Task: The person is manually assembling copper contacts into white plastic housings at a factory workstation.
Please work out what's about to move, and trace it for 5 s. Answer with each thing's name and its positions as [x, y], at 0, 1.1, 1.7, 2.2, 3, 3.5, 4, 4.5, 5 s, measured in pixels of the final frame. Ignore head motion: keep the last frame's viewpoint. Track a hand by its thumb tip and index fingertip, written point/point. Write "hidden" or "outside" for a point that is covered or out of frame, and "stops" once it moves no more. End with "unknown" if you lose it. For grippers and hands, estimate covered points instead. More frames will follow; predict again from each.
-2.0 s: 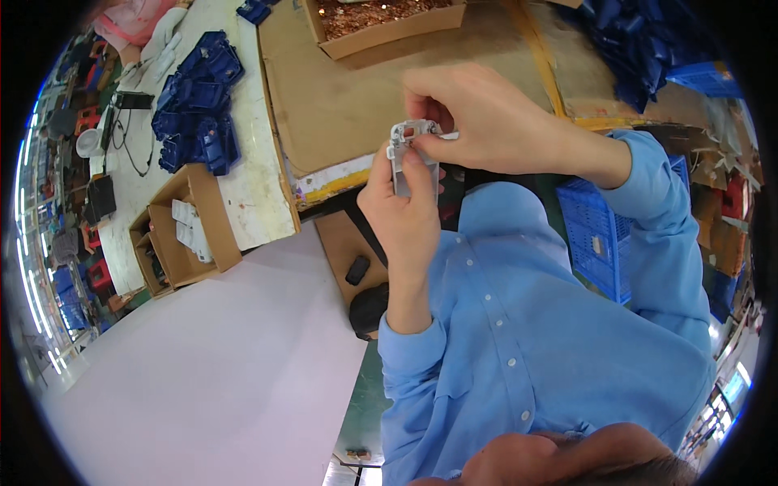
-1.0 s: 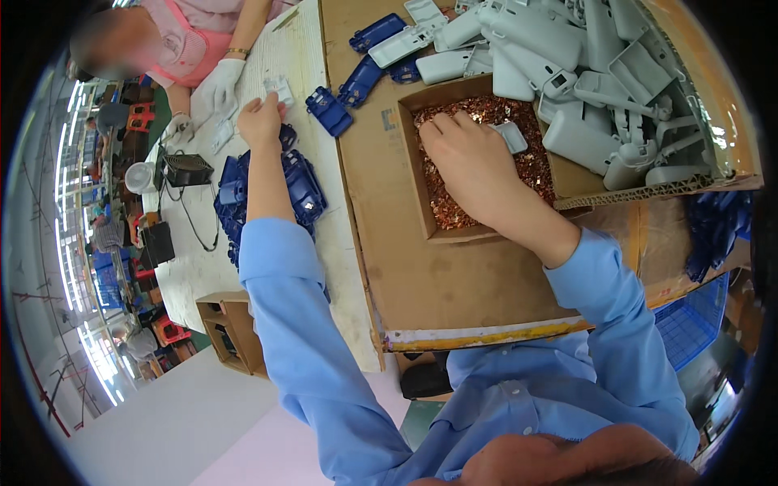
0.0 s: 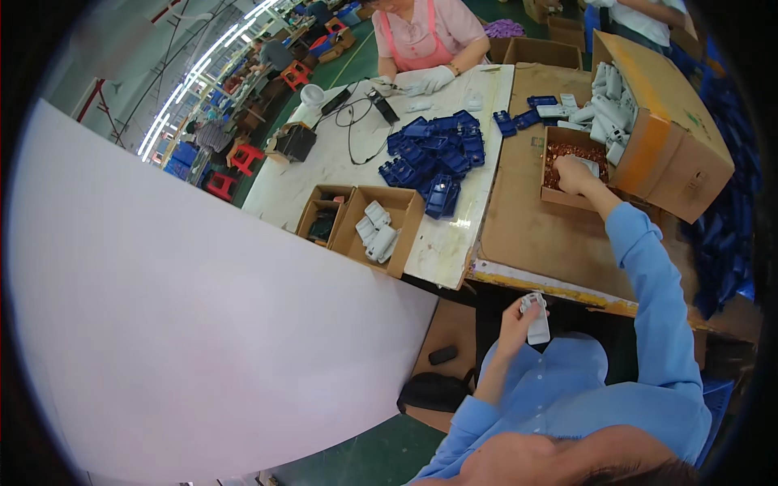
white plastic housing: [535, 317] [502, 317] [550, 287] [557, 295] [560, 304] [559, 307] [565, 305] [568, 303] [543, 258]
small copper contact: hidden [562, 173] [577, 287] [562, 284] [565, 290] [564, 293] hidden hidden hidden
left hand: [537, 304]/[541, 301] [507, 305]/[509, 302] [557, 278]/[557, 271] [554, 296]/[558, 275] [557, 295]/[563, 289] [558, 299]/[563, 294] [567, 298]/[570, 295] [570, 299]/[570, 295] [545, 265]/[536, 263]
right hand: [565, 180]/[562, 175] [565, 185]/[566, 181] [588, 291]/[585, 289] [571, 292]/[570, 287] [571, 297]/[580, 287] [569, 296]/[580, 291] [574, 298]/[584, 292] [580, 299]/[587, 290] [553, 248]/[558, 238]

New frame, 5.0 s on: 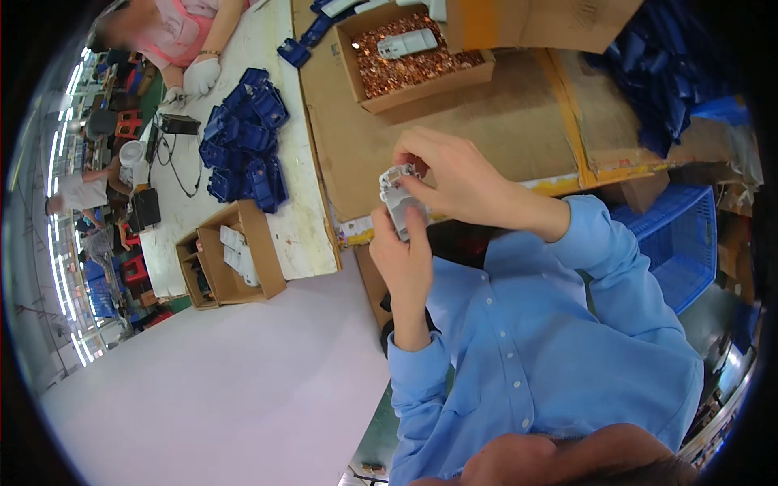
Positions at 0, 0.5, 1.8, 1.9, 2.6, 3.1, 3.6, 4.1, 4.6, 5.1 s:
white plastic housing: [402, 199] [265, 75] [254, 34] [254, 34] [254, 34] [254, 34] [254, 34] [254, 34] hidden hidden
white plastic housing: [406, 44] [396, 58] [402, 289] [396, 304] [365, 236] [361, 201] [356, 204] [341, 203] [332, 255] [354, 282]
small copper contact: hidden hidden hidden hidden hidden [371, 68] [357, 72] [342, 162] [352, 239] [367, 276]
left hand: [411, 204]/[403, 202] [271, 76]/[276, 82] [408, 286]/[398, 279] [405, 301]/[393, 295] [376, 232]/[357, 225] [367, 197]/[358, 189] [360, 202]/[350, 191] [355, 193]/[341, 191] [357, 237]/[337, 236] [376, 274]/[352, 261]
right hand: [408, 181]/[408, 164] [412, 67]/[401, 58] [395, 65]/[388, 57] [392, 65]/[386, 58] [384, 73]/[388, 69] [374, 65]/[379, 59] [365, 68]/[364, 63] [353, 161]/[349, 159] [364, 235]/[356, 232] [378, 270]/[373, 271]

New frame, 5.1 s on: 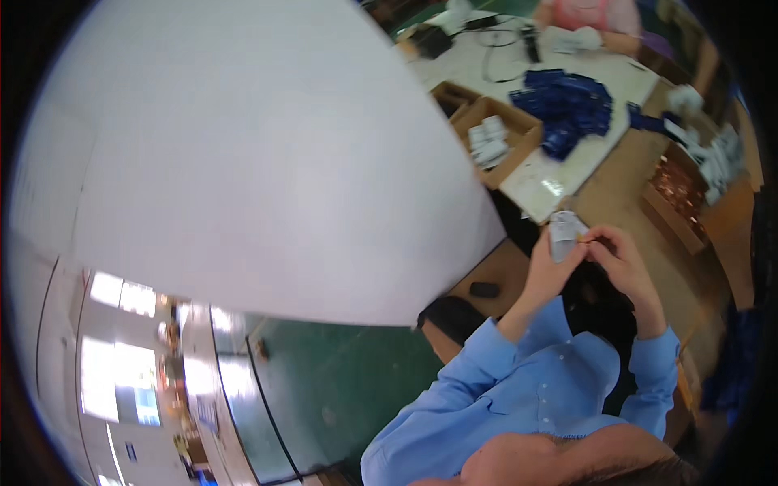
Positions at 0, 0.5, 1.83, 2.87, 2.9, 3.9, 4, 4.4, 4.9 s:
white plastic housing: [565, 234] [560, 242] [607, 271] [615, 266] [616, 266] [626, 271] stops
small copper contact: [581, 239] [578, 245] [618, 257] [633, 257] [630, 256] [632, 256] [632, 258] hidden hidden
left hand: [582, 246]/[572, 226] [576, 251]/[568, 232] [607, 274]/[614, 253] [613, 268]/[622, 251] [613, 267]/[623, 250] [623, 262]/[631, 257] [623, 264]/[631, 260] stops
right hand: [591, 244]/[585, 242] [587, 246]/[583, 243] [623, 266]/[621, 263] [636, 266]/[635, 261] [634, 266]/[633, 261] [638, 262]/[650, 250] [638, 264]/[649, 254] [635, 269]/[644, 264] [636, 267]/[644, 264]

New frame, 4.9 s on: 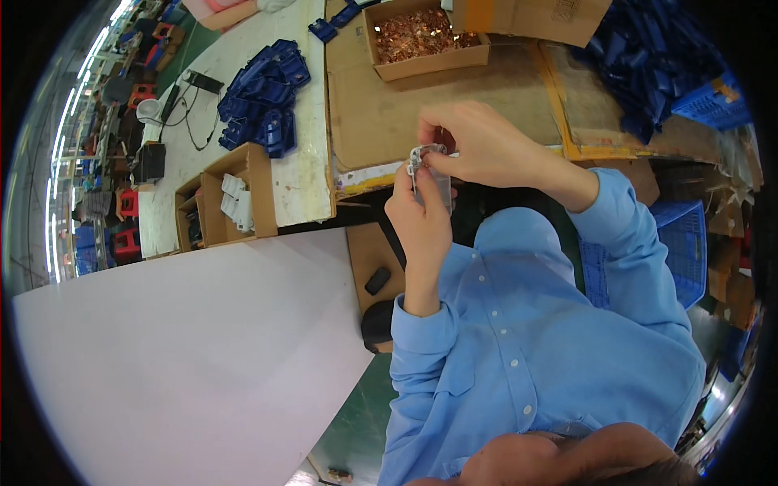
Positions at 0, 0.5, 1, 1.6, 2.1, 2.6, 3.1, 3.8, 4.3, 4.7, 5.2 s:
white plastic housing: [432, 176] [429, 179] [429, 178] [404, 143] [293, 48] [285, 23] [290, 14] stops
white plastic housing: hidden hidden hidden outside outside outside outside [349, 144] [422, 238] [397, 225] [398, 178]
small copper contact: hidden hidden hidden hidden hidden hidden hidden [373, 64] [419, 111] hidden hidden
left hand: [423, 166]/[430, 155] [424, 164]/[430, 155] [427, 165]/[431, 152] [405, 141]/[406, 136] [298, 52]/[299, 57] [290, 26]/[269, 33] [369, 3]/outside [349, 157]/[341, 151] [419, 243]/[405, 235] [401, 231]/[377, 217] [400, 188]/[379, 168]
right hand: [434, 156]/[438, 143] [434, 159]/[436, 147] [436, 156]/[435, 142] [410, 126]/[412, 116] [407, 58]/[403, 57] [400, 63]/[394, 56] [396, 53]/[393, 50] [385, 60]/[381, 64] [430, 114]/[428, 112] [450, 122]/[442, 119] [482, 104]/[476, 115]

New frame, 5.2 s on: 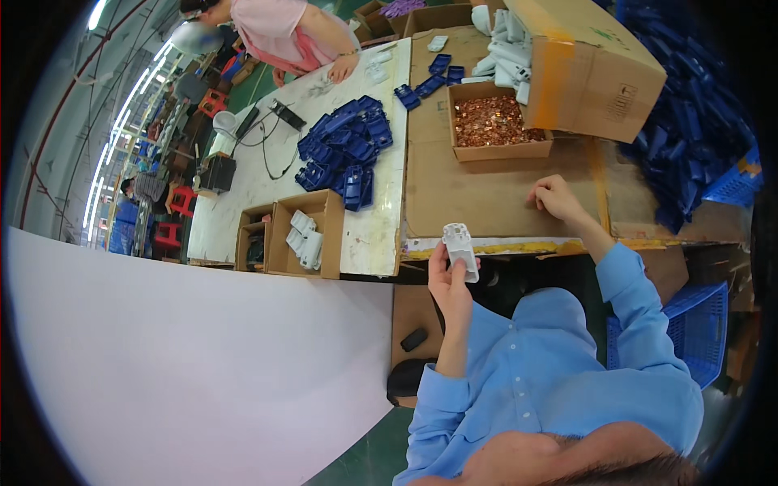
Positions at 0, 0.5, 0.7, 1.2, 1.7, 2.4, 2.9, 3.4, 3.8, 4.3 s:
white plastic housing: [461, 252] [463, 224] [467, 226] [467, 236] [509, 223] [523, 223] [515, 235] [513, 240] [541, 237] [537, 246]
small copper contact: hidden hidden hidden [536, 191] [548, 183] [549, 201] [530, 212] [527, 217] hidden hidden
left hand: [459, 260]/[443, 239] [472, 235]/[459, 214] [476, 237]/[469, 217] [477, 241]/[467, 214] [511, 227]/[500, 202] [521, 227]/[515, 205] [509, 233]/[503, 208] [503, 233]/[495, 212] [530, 236]/[525, 209] [533, 252]/[534, 224]
right hand: [537, 192]/[531, 201] [543, 191]/[534, 199] [544, 190]/[536, 197] [541, 190]/[536, 187] [551, 182]/[554, 198] [557, 205]/[547, 202] [539, 221]/[530, 217] [531, 225]/[527, 223] [552, 229]/[548, 222] [542, 240]/[543, 237]

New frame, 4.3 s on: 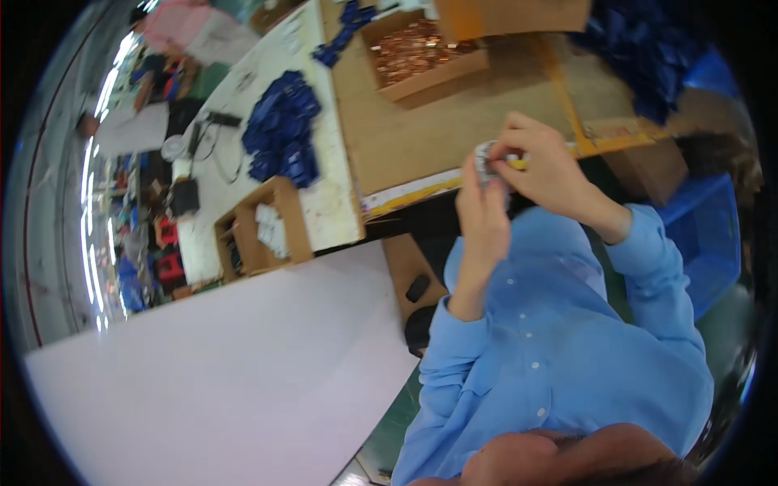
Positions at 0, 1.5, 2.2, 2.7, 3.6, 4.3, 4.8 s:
white plastic housing: [491, 174] [494, 180] [493, 180] [478, 165] [290, 66] [291, 54] [291, 54]
white plastic housing: hidden hidden hidden hidden [399, 23] [399, 23] [380, 12]
left hand: [493, 179]/[488, 147] [487, 174]/[495, 163] [490, 178]/[495, 168] [481, 173]/[487, 162] [292, 72]/[296, 76] [388, 18]/[379, 7] [376, 23]/[374, 11]
right hand: [499, 164]/[500, 160] [496, 167]/[512, 155] [499, 169]/[510, 158] [491, 164]/[501, 151] [406, 85]/[405, 83] [396, 82]/[399, 76] [401, 71]/[399, 73]

